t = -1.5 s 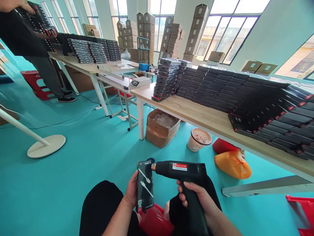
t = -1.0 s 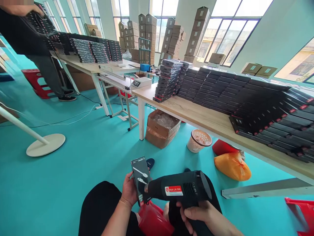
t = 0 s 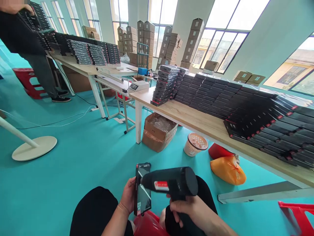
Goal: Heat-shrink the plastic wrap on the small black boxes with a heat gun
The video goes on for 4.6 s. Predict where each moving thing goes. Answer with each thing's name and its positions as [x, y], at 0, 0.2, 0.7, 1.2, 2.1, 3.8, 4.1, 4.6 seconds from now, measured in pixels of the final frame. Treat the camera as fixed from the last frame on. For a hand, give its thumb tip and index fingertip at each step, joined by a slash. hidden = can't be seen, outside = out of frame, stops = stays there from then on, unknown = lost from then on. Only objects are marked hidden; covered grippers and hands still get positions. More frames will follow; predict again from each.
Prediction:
black heat gun: [173, 183] [168, 181] [177, 175] [180, 166] [182, 186] [167, 171] [174, 206] [185, 190]
small black cable box in shrink wrap: [143, 189] [142, 192] [144, 190] [145, 190] [139, 183] [139, 192] [139, 188] [131, 181]
left hand: [139, 178]/[139, 179] [139, 178]/[141, 179] [141, 178]/[145, 181] [140, 179]/[143, 181] [132, 175]/[142, 171] [137, 177]/[144, 178] [134, 175]/[144, 175] [124, 175]/[127, 177]
right hand: [172, 205]/[168, 200] [170, 203]/[168, 201] [174, 196]/[170, 193] [173, 183]/[171, 181] [182, 218]/[180, 218] [165, 187]/[164, 186] [180, 228]/[180, 228] [176, 213]/[173, 218]

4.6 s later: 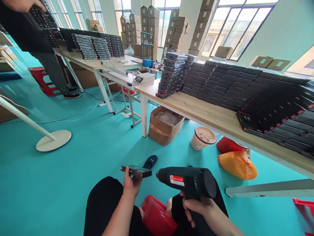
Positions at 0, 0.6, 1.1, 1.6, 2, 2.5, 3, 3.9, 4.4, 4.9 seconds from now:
black heat gun: [189, 182] [182, 179] [173, 183] [182, 179] [193, 183] [185, 167] [178, 153] [193, 193] [190, 166] [181, 161]
small black cable box in shrink wrap: [136, 172] [137, 172] [133, 173] [135, 173] [137, 172] [141, 173] [147, 186] [138, 176] [144, 183] [143, 182]
left hand: [129, 167]/[132, 168] [129, 168]/[131, 169] [129, 171]/[133, 168] [130, 171]/[133, 166] [132, 173]/[133, 165] [140, 175]/[141, 172] [147, 182]/[146, 175] [134, 165]/[142, 163] [142, 170]/[152, 167] [142, 168]/[150, 171]
right hand: [181, 204]/[177, 208] [174, 198]/[169, 198] [172, 204]/[174, 215] [180, 194]/[174, 193] [194, 199]/[185, 199] unknown

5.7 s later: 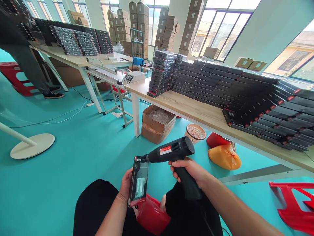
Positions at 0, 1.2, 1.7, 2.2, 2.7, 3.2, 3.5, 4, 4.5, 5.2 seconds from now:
black heat gun: [175, 151] [166, 180] [167, 171] [169, 169] [182, 169] [185, 183] [182, 189] [184, 178] [173, 153] [193, 169]
small black cable box in shrink wrap: [139, 181] [129, 175] [127, 175] [129, 172] [130, 173] [133, 174] [134, 174] [139, 179] [141, 186] [142, 170]
left hand: [135, 168]/[144, 171] [125, 166]/[131, 165] [122, 169]/[126, 166] [121, 170]/[127, 165] [125, 171]/[127, 164] [127, 172]/[129, 166] [129, 172]/[131, 168] [134, 173]/[137, 171] [139, 177]/[142, 172] [140, 173]/[141, 166]
right hand: [171, 163]/[169, 164] [169, 196]/[166, 195] [162, 193]/[159, 189] [167, 188]/[165, 189] [180, 184]/[175, 183] [186, 199]/[180, 197] [182, 207]/[177, 206] [182, 193]/[177, 192] [173, 168]/[171, 167] [193, 181]/[187, 182]

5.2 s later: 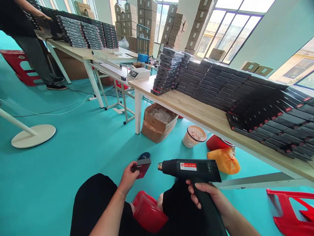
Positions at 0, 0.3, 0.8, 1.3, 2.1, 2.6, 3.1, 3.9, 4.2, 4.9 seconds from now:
black heat gun: [194, 171] [190, 166] [177, 164] [177, 161] [176, 169] [166, 175] [180, 158] [184, 169] [165, 167] [164, 178]
small black cable box in shrink wrap: [142, 168] [145, 167] [143, 170] [145, 168] [140, 168] [137, 171] [139, 178] [137, 179] [137, 183] hidden
left hand: [140, 171]/[141, 164] [140, 172]/[142, 165] [139, 173]/[143, 166] [139, 172]/[143, 164] [141, 171]/[143, 165] [141, 173]/[144, 166] [136, 170]/[138, 166] [137, 164]/[146, 165] [136, 166]/[143, 169] unknown
right hand: [194, 183]/[188, 183] [191, 178]/[185, 179] [172, 185]/[171, 181] [174, 180]/[172, 177] [177, 187]/[175, 185] [168, 198]/[169, 198] [176, 173]/[173, 171] [180, 177]/[177, 181] [168, 180]/[165, 177] [170, 199]/[169, 195]

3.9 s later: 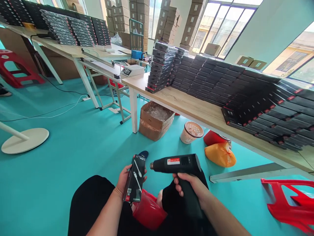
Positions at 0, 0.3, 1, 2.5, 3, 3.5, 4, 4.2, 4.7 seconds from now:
black heat gun: [181, 166] [161, 165] [160, 177] [178, 170] [180, 168] [184, 170] [176, 180] [177, 168] [171, 162]
small black cable box in shrink wrap: [134, 179] [134, 183] hidden [131, 171] [130, 172] [128, 170] [130, 170] [137, 168] [137, 167]
right hand: [177, 174]/[173, 178] [164, 178]/[162, 176] [167, 197]/[165, 193] [173, 183]/[169, 183] [179, 180]/[174, 182] [182, 183]/[177, 183] [176, 197]/[172, 194] [172, 183]/[170, 183] [170, 180]/[169, 178]

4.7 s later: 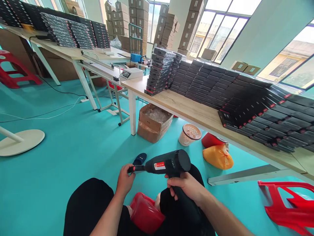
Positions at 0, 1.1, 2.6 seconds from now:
black heat gun: [170, 164] [173, 189] [168, 201]
small black cable box in shrink wrap: [136, 169] [132, 174] [131, 176]
left hand: [134, 174]/[133, 167] [127, 172]/[128, 167] [127, 172]/[130, 168]
right hand: [169, 182]/[168, 180] [175, 214]/[173, 213] [180, 230]/[179, 229]

